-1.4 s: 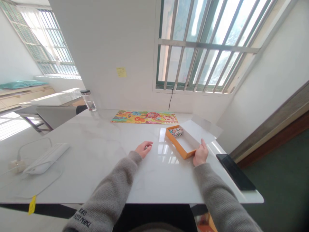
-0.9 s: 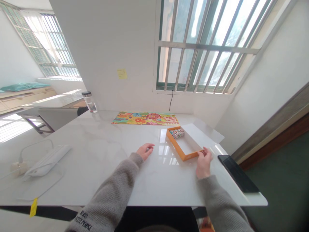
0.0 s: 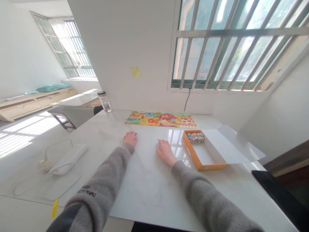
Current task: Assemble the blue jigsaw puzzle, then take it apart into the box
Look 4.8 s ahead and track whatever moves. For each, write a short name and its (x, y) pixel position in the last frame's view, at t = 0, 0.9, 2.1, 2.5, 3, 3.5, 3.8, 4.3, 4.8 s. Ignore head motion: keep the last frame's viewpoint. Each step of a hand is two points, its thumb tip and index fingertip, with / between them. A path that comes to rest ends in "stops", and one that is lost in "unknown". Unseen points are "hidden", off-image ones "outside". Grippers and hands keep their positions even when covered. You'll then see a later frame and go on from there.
farm jigsaw puzzle with red barn: (178, 120) (178, 120) (178, 120) (178, 120) (178, 120) (177, 120) (175, 120) (174, 121) (173, 126)
left hand: (136, 138)/(137, 135) (127, 125)/(126, 122) (151, 132)/(155, 128) (166, 130)/(166, 125) (164, 129)/(163, 125) (162, 128)/(161, 124) (161, 128)/(159, 124) (158, 128)/(156, 125) (156, 134)/(154, 131)
right hand: (159, 148)/(157, 141) (154, 131)/(156, 126) (164, 130)/(164, 126) (174, 132)/(174, 128) (187, 129)/(188, 125) (189, 126)/(190, 123) (188, 127)/(190, 124) (185, 129)/(188, 126) (185, 137)/(188, 132)

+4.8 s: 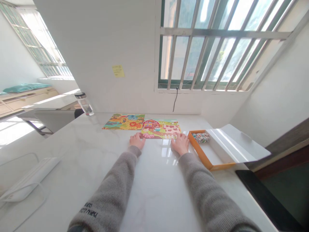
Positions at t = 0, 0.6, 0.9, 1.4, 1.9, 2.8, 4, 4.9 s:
farm jigsaw puzzle with red barn: (161, 129) (159, 144) (157, 160) (154, 162) (154, 165) (155, 176) (161, 188) (161, 188)
left hand: (143, 139)/(141, 135) (136, 156)/(135, 152) (125, 174)/(125, 169) (129, 160)/(131, 156) (136, 146)/(137, 142) (136, 150)/(135, 148) (158, 160)/(154, 159) (159, 162)/(156, 167)
right hand: (173, 139)/(176, 135) (177, 158)/(178, 150) (183, 175)/(180, 164) (181, 162)/(178, 158) (176, 169)/(174, 166) (158, 169)/(156, 163) (164, 162)/(162, 164) (178, 149)/(174, 145)

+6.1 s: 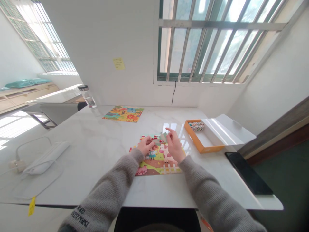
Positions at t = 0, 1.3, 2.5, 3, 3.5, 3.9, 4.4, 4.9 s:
left hand: (157, 143)/(152, 143) (139, 146)/(140, 141) (138, 147)/(137, 145) (155, 149)/(154, 138) (153, 145)/(151, 142) (153, 146)/(150, 147) (142, 143)/(144, 134) (139, 134)/(138, 135)
right hand: (168, 135)/(165, 130) (161, 145)/(161, 145) (160, 145)/(160, 146) (157, 145)/(158, 146) (159, 146)/(155, 146) (161, 148)/(155, 144) (160, 145)/(156, 143) (159, 145)/(155, 142)

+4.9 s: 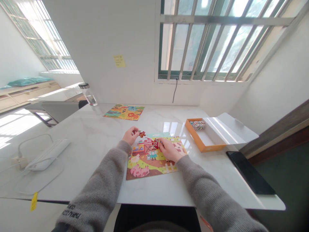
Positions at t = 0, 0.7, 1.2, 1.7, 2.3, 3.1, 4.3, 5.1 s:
stack of farm puzzle pieces: (158, 143) (157, 144) (159, 141) (158, 141) (157, 143) (160, 140) (162, 137) (162, 138)
red jigsaw piece: (142, 134) (152, 143) hidden hidden hidden hidden hidden hidden
small bunch of farm puzzle pieces: hidden hidden hidden hidden hidden (140, 147) (148, 144) (151, 146)
left hand: (140, 133)/(139, 133) (151, 144)/(150, 145) (142, 151)/(140, 142) (145, 141)/(144, 140) (152, 145)/(153, 144) (141, 154)/(142, 146) (147, 148)/(150, 142) (152, 149)/(152, 148)
right hand: (160, 144)/(156, 141) (161, 147)/(155, 141) (161, 143)/(157, 140) (161, 144)/(157, 141) (161, 143)/(156, 140) (162, 143)/(159, 140) (166, 140)/(163, 136) (165, 140)/(162, 136)

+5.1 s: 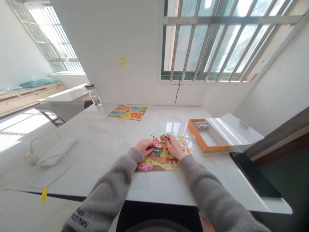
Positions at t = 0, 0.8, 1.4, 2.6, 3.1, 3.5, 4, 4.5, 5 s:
stack of farm puzzle pieces: (164, 138) (162, 142) (162, 139) (162, 142) (160, 139) (160, 140) (164, 134) (160, 139) (159, 143)
small bunch of farm puzzle pieces: (154, 146) (149, 144) (148, 141) (152, 144) (151, 141) (152, 140) hidden hidden hidden
left hand: (155, 148)/(155, 147) (153, 147)/(151, 145) (154, 144)/(151, 142) (158, 145)/(156, 144) (158, 143)/(153, 142) (157, 143)/(154, 138) (156, 141)/(153, 142) (156, 141)/(152, 142) (156, 146)/(152, 144)
right hand: (168, 140)/(165, 136) (162, 144)/(158, 140) (164, 140)/(161, 137) (164, 137)/(163, 138) (163, 140)/(160, 135) (160, 142)/(158, 136) (167, 135)/(166, 133) (164, 140)/(161, 137) (162, 146)/(157, 141)

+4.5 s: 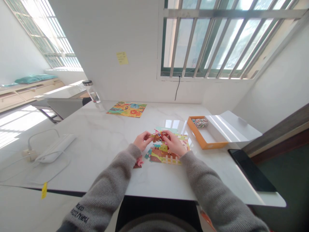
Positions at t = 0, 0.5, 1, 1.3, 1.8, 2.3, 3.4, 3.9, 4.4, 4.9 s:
pink and brown jigsaw pieces: hidden hidden (136, 151) (137, 152) (136, 151) (136, 142) (136, 147) (135, 145) (141, 140) (154, 139)
left hand: (155, 138)/(152, 139) (156, 143)/(152, 141) (138, 152)/(138, 142) (137, 156)/(138, 145) (135, 157)/(134, 149) (135, 142)/(130, 140) (137, 143)/(136, 137) (136, 149)/(135, 143) (141, 140)/(138, 140) (154, 141)/(154, 138)
right hand: (163, 137)/(160, 134) (161, 143)/(156, 138) (161, 142)/(159, 140) (161, 142)/(159, 140) (161, 142)/(159, 139) (161, 140)/(160, 138) (162, 140)/(160, 137) (162, 140)/(159, 137) stops

